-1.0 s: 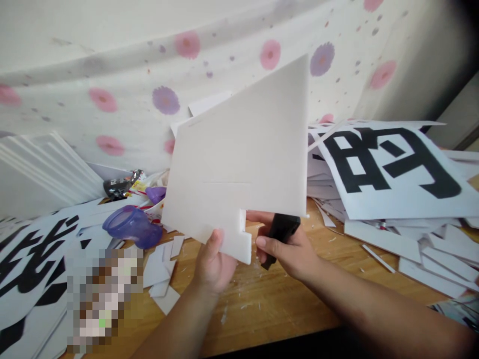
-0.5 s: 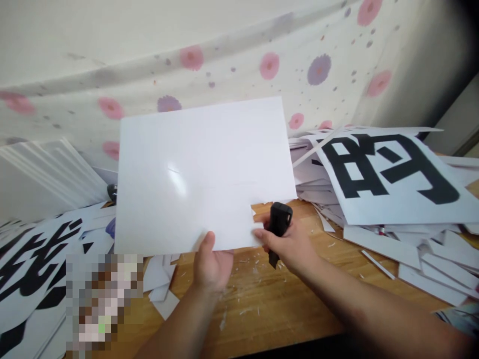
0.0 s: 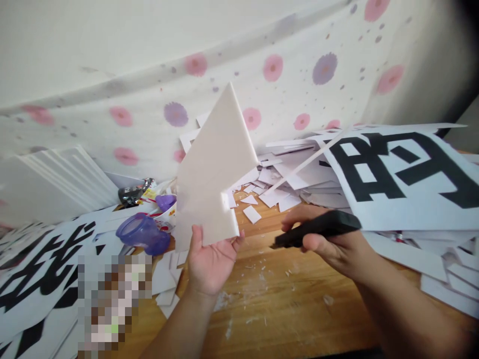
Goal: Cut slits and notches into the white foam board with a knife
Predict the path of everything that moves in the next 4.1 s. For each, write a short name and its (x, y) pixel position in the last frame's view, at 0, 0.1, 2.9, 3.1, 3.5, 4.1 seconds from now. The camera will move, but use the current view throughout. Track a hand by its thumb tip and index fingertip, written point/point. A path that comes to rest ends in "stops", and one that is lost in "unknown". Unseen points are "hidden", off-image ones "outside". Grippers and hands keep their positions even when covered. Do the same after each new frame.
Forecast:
white foam board with notched corner: (212, 177) (212, 171) (188, 157) (184, 150) (201, 157) (203, 158)
black utility knife: (314, 229) (317, 248) (325, 266) (322, 272) (322, 271) (325, 266)
left hand: (199, 220)/(213, 210) (197, 221)/(212, 211) (189, 236)/(209, 218) (189, 236)/(213, 219) (194, 234)/(211, 213) (203, 235)/(214, 216)
right hand: (302, 249)/(283, 229) (299, 276)/(280, 245) (342, 281)/(341, 282) (339, 285)/(334, 298) (337, 281)/(324, 291) (307, 264)/(317, 280)

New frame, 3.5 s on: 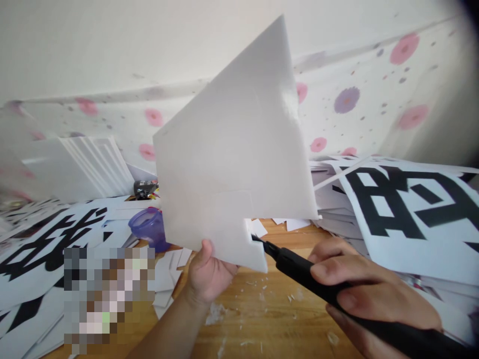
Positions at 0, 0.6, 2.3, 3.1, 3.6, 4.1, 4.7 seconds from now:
white foam board with notched corner: (227, 165) (228, 166) (222, 163) (228, 175) (232, 181) (223, 177) (227, 177)
black utility knife: (344, 297) (345, 294) (320, 251) (314, 243) (313, 245) (312, 241) (314, 247)
left hand: (208, 237)/(227, 219) (216, 239)/(229, 222) (237, 246)/(247, 250) unknown
right hand: (361, 310)/(346, 319) (324, 288)/(338, 306) (289, 241)/(295, 245) (291, 240)/(297, 243) (291, 240)/(297, 243) (291, 238)/(302, 245) (295, 251)/(300, 246)

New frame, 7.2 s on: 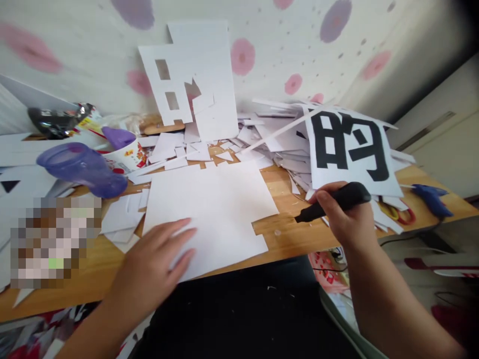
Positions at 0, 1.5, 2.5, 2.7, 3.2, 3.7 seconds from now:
white foam board with notched corner: (207, 211) (200, 224) stops
black utility knife: (333, 202) (289, 242) (286, 242) (286, 243) (284, 243) (283, 248)
left hand: (190, 250)/(194, 232) (245, 270)/(254, 229) stops
right hand: (315, 193)/(316, 197) (272, 234)/(270, 218) (271, 233)/(265, 219) (270, 234)/(264, 219) (269, 234)/(264, 218) (270, 239)/(263, 223)

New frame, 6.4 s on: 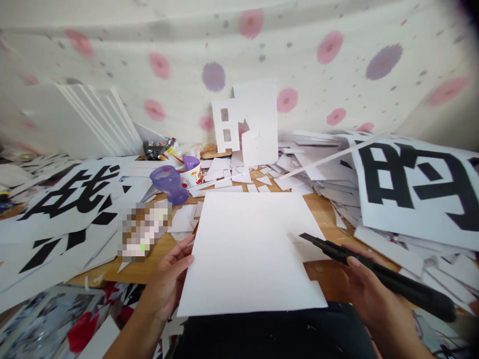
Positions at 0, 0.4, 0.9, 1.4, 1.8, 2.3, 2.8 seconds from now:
white foam board with notched corner: (253, 247) (249, 233) (272, 217) (266, 216) stops
black utility knife: hidden (383, 281) (377, 290) (334, 283) (328, 283) (322, 296) (347, 341)
left hand: (199, 253)/(194, 236) (206, 223)/(205, 208) (252, 193)/(252, 180) (266, 244)/(271, 221) unknown

